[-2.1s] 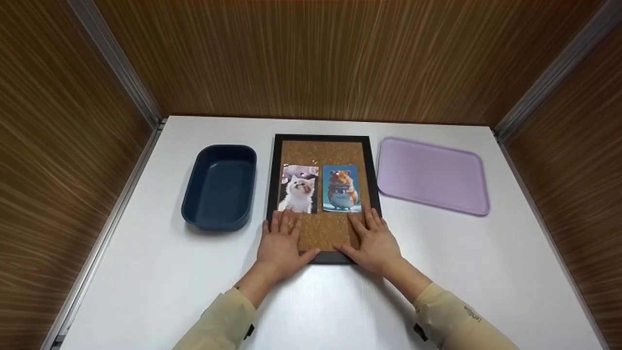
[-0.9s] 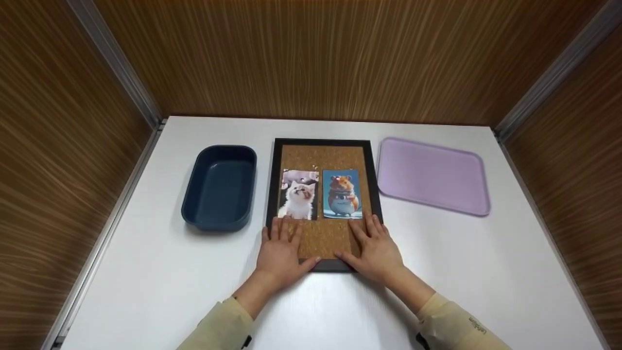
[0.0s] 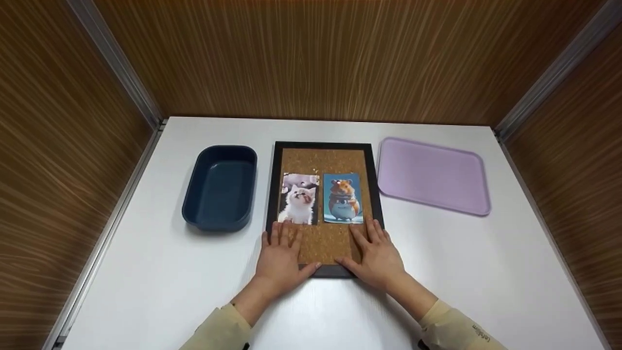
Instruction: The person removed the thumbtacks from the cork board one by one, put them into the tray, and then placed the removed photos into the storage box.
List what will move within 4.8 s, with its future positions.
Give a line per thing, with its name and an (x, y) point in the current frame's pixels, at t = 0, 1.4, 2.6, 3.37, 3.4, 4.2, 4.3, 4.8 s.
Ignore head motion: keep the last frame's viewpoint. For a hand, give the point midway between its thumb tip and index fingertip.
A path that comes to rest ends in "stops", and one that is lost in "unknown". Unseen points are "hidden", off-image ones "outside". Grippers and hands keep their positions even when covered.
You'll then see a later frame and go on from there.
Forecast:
left hand: (314, 244) (315, 243) (344, 214) (346, 218) stops
right hand: (350, 239) (350, 240) (350, 239) (350, 239) (350, 239) (354, 235) (357, 232) (363, 203)

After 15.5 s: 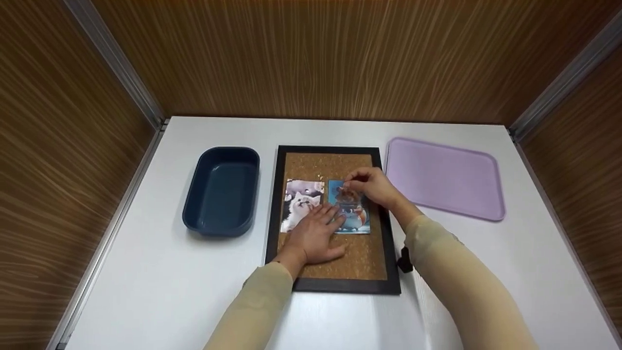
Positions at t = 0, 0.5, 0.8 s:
small metal thumbtack: (345, 185) (356, 177) (365, 174)
right hand: (350, 182) (362, 173) (372, 172)

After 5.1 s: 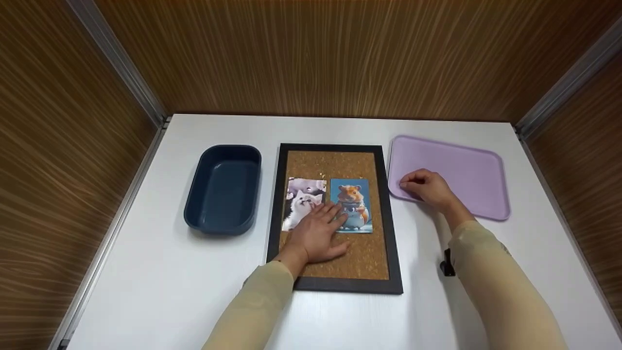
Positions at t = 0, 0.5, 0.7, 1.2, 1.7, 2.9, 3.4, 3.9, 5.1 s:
right hand: (407, 182) (408, 180) (409, 180) (412, 172) (402, 164) (370, 175) stops

